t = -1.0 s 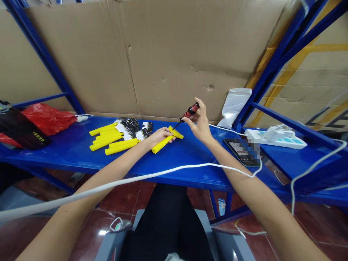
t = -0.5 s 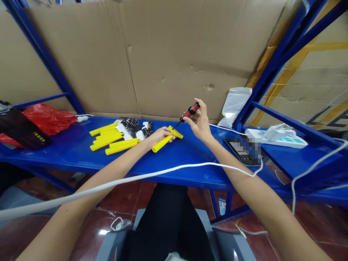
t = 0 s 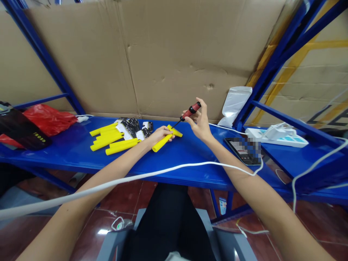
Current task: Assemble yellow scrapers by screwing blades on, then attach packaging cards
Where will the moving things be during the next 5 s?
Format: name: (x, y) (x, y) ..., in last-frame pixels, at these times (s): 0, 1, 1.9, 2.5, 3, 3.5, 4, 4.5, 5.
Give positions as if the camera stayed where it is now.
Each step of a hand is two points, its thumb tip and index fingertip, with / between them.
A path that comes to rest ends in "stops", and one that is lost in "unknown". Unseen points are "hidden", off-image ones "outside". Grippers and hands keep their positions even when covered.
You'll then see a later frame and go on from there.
red and black screwdriver: (189, 113) (190, 112) (191, 112) (193, 114) (204, 109) (193, 111) (186, 119) (187, 120) (191, 113)
yellow scraper: (166, 140) (166, 140) (166, 140) (166, 139) (166, 129) (167, 128) (168, 128) (170, 128) (179, 116)
left hand: (172, 133)/(169, 129) (174, 134)/(169, 130) (175, 134)/(170, 130) (176, 134)/(170, 129) (172, 123)/(167, 119) (172, 119)/(171, 116) (173, 117)/(170, 119) (175, 118)/(173, 123) (180, 129)/(173, 126)
right hand: (186, 118)/(196, 98) (186, 117)/(196, 98) (185, 118)/(195, 101) (182, 117)/(196, 103) (201, 104)/(215, 104) (198, 111)/(198, 109) (182, 122)/(183, 114) (179, 121)/(179, 118) (187, 113)/(189, 111)

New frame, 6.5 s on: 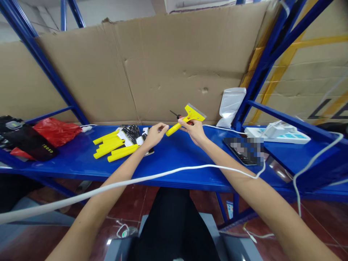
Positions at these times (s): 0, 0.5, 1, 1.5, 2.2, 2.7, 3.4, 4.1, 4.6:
red and black screwdriver: (184, 120) (189, 121) (190, 121) (192, 118) (182, 124) (183, 124) (186, 125) (193, 121) (185, 122)
yellow scraper: (185, 121) (188, 120) (189, 119) (189, 119) (183, 122) (175, 121) (174, 121) (174, 128) (165, 129)
black and white packaging card: (145, 133) (148, 134) (174, 124) (176, 125) (172, 129) (174, 121) (171, 118) (177, 115) (168, 112)
left hand: (170, 125)/(168, 129) (155, 134)/(150, 131) (166, 122)/(167, 120) (175, 134)/(176, 125) (179, 135)/(175, 137) (174, 126)/(174, 130) (173, 126)/(176, 128) (178, 132)/(175, 132) (172, 123)/(169, 123)
right hand: (178, 120)/(180, 120) (185, 114)/(187, 119) (186, 113)/(188, 119) (186, 114)/(187, 117) (176, 121)/(178, 124) (187, 113)/(178, 124) (176, 123)/(176, 125) (183, 116)/(182, 119) (176, 121)/(177, 118)

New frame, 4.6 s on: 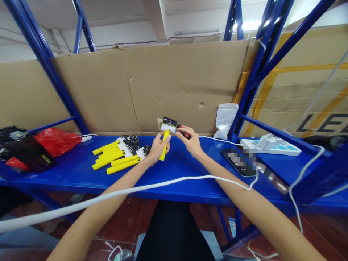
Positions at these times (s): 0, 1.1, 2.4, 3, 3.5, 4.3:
red and black screwdriver: (184, 133) (182, 137) (192, 133) (193, 139) (187, 141) (185, 144)
yellow scraper: (165, 141) (159, 151) (154, 147) (125, 166) (139, 157) (138, 151)
black and white packaging card: (169, 125) (167, 134) (164, 132) (141, 163) (151, 153) (148, 144)
left hand: (172, 135)/(169, 135) (169, 139)/(162, 147) (162, 137)/(162, 145) (138, 165)/(129, 167) (148, 154)/(141, 151) (139, 137)/(136, 136)
right hand: (175, 133)/(176, 130) (172, 138)/(173, 134) (184, 126)/(181, 132) (178, 132)/(178, 137) (178, 133)/(177, 138) (188, 147)/(183, 141)

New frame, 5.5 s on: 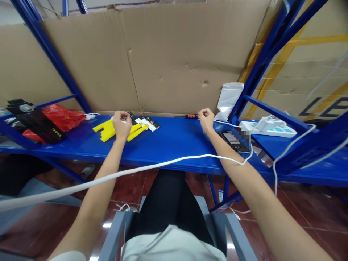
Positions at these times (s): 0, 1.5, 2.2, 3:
yellow scraper: (139, 131) (179, 138) (177, 125) (172, 123)
black and white packaging card: (151, 124) (188, 135) (185, 124) (179, 121)
left hand: (128, 116)/(128, 116) (178, 137)/(175, 136) (176, 128)/(175, 120) (172, 126)/(174, 116)
right hand: (199, 113)/(200, 113) (178, 124)/(182, 126) (185, 111)/(184, 119) (178, 120)/(183, 122)

